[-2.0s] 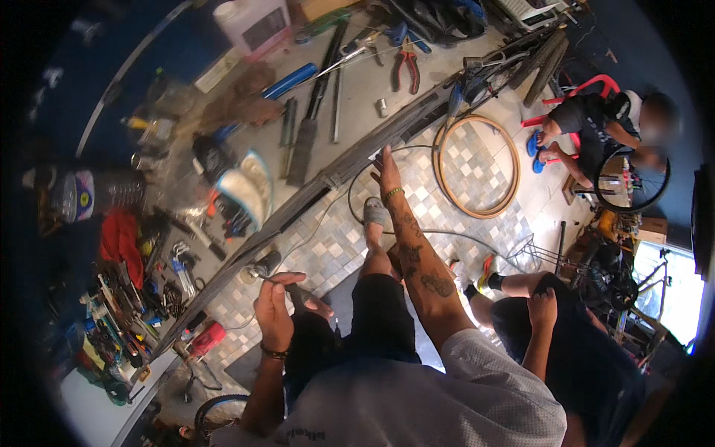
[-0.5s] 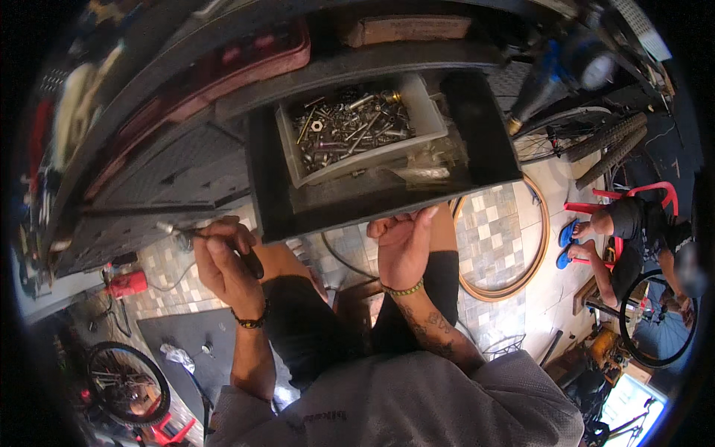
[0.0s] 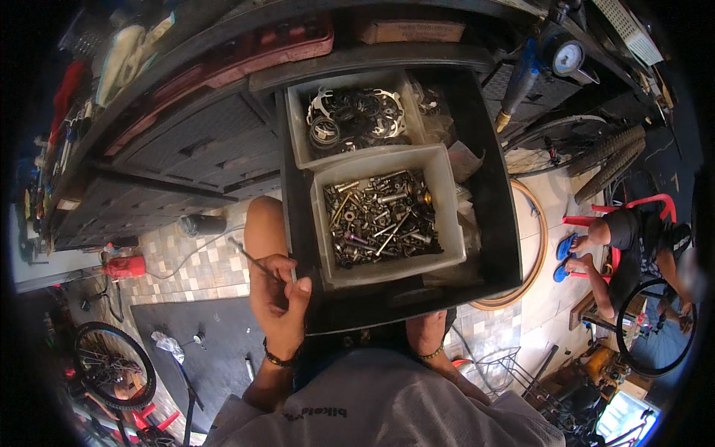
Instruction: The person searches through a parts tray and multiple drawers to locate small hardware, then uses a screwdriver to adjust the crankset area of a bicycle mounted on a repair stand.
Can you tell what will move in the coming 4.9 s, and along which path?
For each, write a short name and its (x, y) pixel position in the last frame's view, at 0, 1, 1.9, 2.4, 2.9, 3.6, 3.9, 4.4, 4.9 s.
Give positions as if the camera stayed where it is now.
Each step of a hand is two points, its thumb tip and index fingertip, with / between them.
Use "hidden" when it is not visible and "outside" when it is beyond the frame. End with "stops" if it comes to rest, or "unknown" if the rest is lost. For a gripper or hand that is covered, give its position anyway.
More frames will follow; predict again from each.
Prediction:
black plastic drawer: (397, 201) (381, 177) stops
thin black rod with silver end: (255, 261) (269, 311) (271, 318) (280, 326) stops
left hand: (306, 278)/(288, 262) (315, 300)/(293, 303) (317, 308)/(295, 306) (321, 313)/(304, 308) (322, 308)/(310, 303) (322, 302)/(313, 298) (321, 308)/(313, 305) stops
right hand: (426, 308)/(422, 287) (370, 121)/(328, 111) (386, 140)/(344, 128) (397, 138)/(374, 124) (381, 151)/(360, 142) (420, 141)/(402, 128) (429, 146)/(405, 131) (439, 155)/(395, 143) (425, 146)/(397, 140)

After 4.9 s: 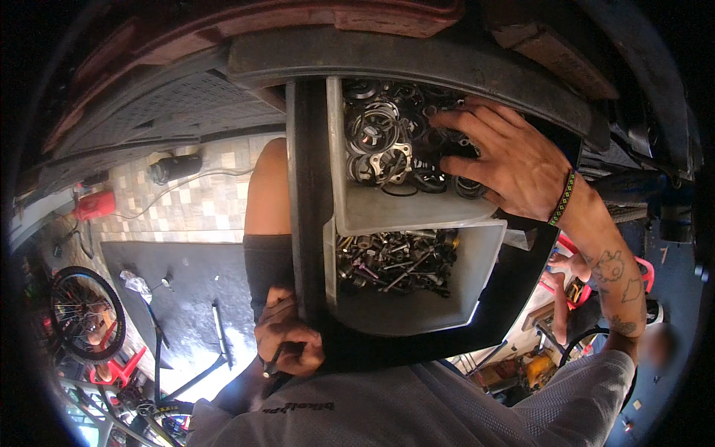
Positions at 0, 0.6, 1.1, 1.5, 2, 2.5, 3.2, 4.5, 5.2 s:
thin black rod with silver end: (274, 359) (269, 350) (263, 347) (264, 349) (263, 348) (263, 343) (266, 341) stops
left hand: (317, 340)/(305, 336) (312, 337)/(295, 331) (312, 336)/(290, 329) (312, 338)/(289, 329) (311, 338)/(290, 330) (310, 334)/(290, 328) (310, 331)/(293, 326) (315, 331)/(303, 328) (317, 332)/(298, 325)
right hand: (479, 183)/(449, 162) (484, 191)/(449, 164) (478, 187)/(450, 158) (481, 187)/(459, 155) (478, 183)/(444, 145) (460, 170)/(409, 132) (427, 133)/(416, 121) (481, 155)/(455, 128) (467, 184)/(460, 168)

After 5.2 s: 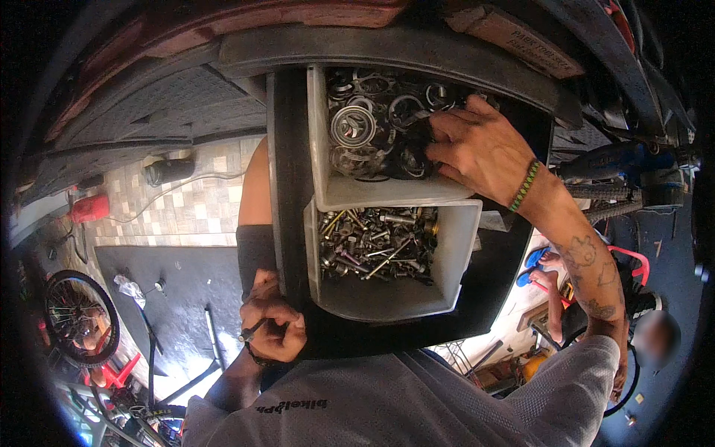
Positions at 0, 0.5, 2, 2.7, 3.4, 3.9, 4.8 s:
thin black rod with silver end: (255, 329) (252, 331) (249, 328) (252, 327) (248, 317) (247, 306) (243, 305)
right hand: (444, 172)/(437, 157) (438, 129)/(423, 114) (428, 129)/(421, 119) (435, 150)/(431, 132) (431, 124)/(429, 115) (442, 237)/(434, 213) (382, 144)/(411, 104)

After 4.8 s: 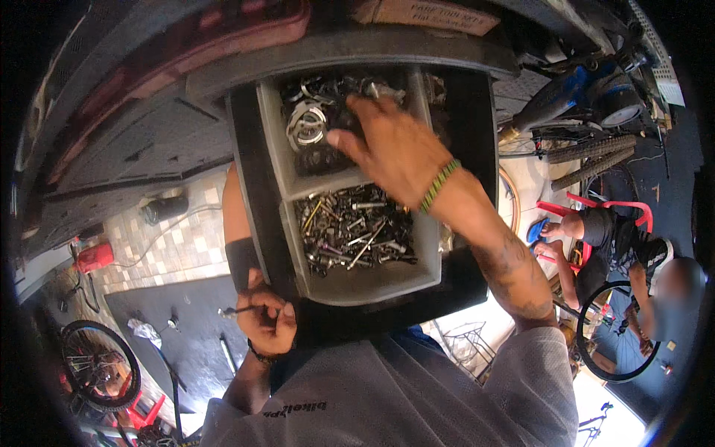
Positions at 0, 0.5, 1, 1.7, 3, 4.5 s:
thin black rod with silver end: (241, 310) (242, 313) (233, 321) (236, 314) (247, 291) (255, 300)
left hand: (290, 307)/(272, 304) (287, 308)/(267, 307) (276, 311)/(258, 312) (282, 308)/(264, 310) (280, 292)/(271, 287) (291, 298)/(275, 290)
right hand: (338, 139)/(360, 99) (357, 119)/(377, 82) (293, 188)/(309, 128) (380, 108)/(382, 102) (378, 90)/(370, 80) (402, 99)/(401, 94)

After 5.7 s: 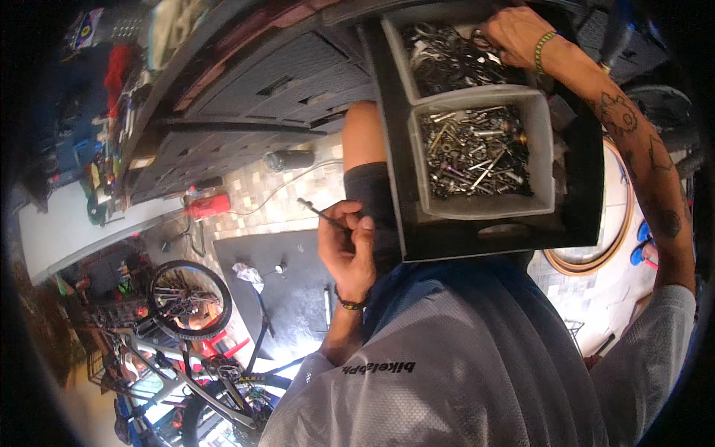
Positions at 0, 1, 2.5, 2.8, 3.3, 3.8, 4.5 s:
thin black rod with silver end: (324, 217) (323, 201) (336, 193) (336, 193) (330, 193) (331, 193) (341, 196)
left hand: (364, 219)/(353, 205) (364, 205)/(353, 194) (381, 195)/(370, 188) (381, 195)/(371, 193) (377, 196)/(369, 193) (375, 196)/(368, 192) (390, 194)/(378, 188)
right hand: (504, 47)/(495, 34) (492, 42)/(475, 33) (426, 209)/(429, 168) (458, 185)/(488, 157) (425, 202)/(430, 175) (429, 201)/(432, 175) (532, 162)/(528, 155)

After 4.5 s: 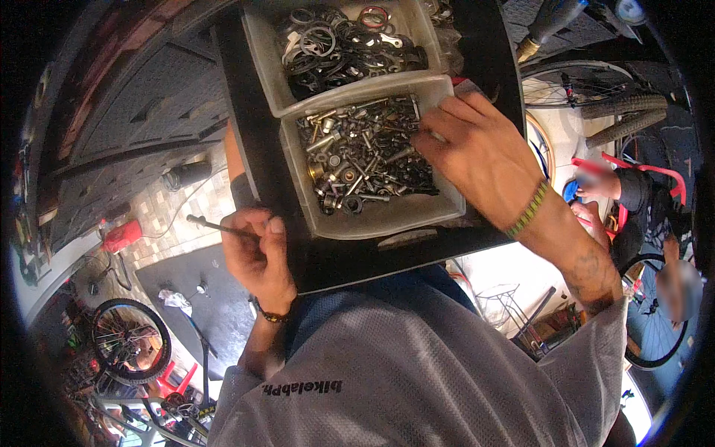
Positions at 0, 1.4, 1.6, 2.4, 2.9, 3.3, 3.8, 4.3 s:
thin black rod with silver end: (220, 228) (248, 234) (291, 238) (309, 234) (313, 232) (285, 221) (245, 208) (227, 210)
small black ring spacer: hidden (370, 135) (316, 198) (327, 220) (337, 218) (415, 132) hidden hidden
left hand: (274, 216)/(259, 212) (258, 261)/(272, 238) (284, 268)/(294, 239) (291, 260)/(296, 229) (296, 259)/(301, 226) (274, 252)/(275, 222) (253, 229)/(262, 202) (245, 225)/(256, 198)
right hand: (441, 160)/(436, 152) (379, 148)/(381, 129) (336, 198)/(323, 184) (343, 235)/(318, 215) (347, 235)/(326, 209) (416, 137)/(405, 124) (529, 133)/(525, 136) (571, 138)/(546, 152)

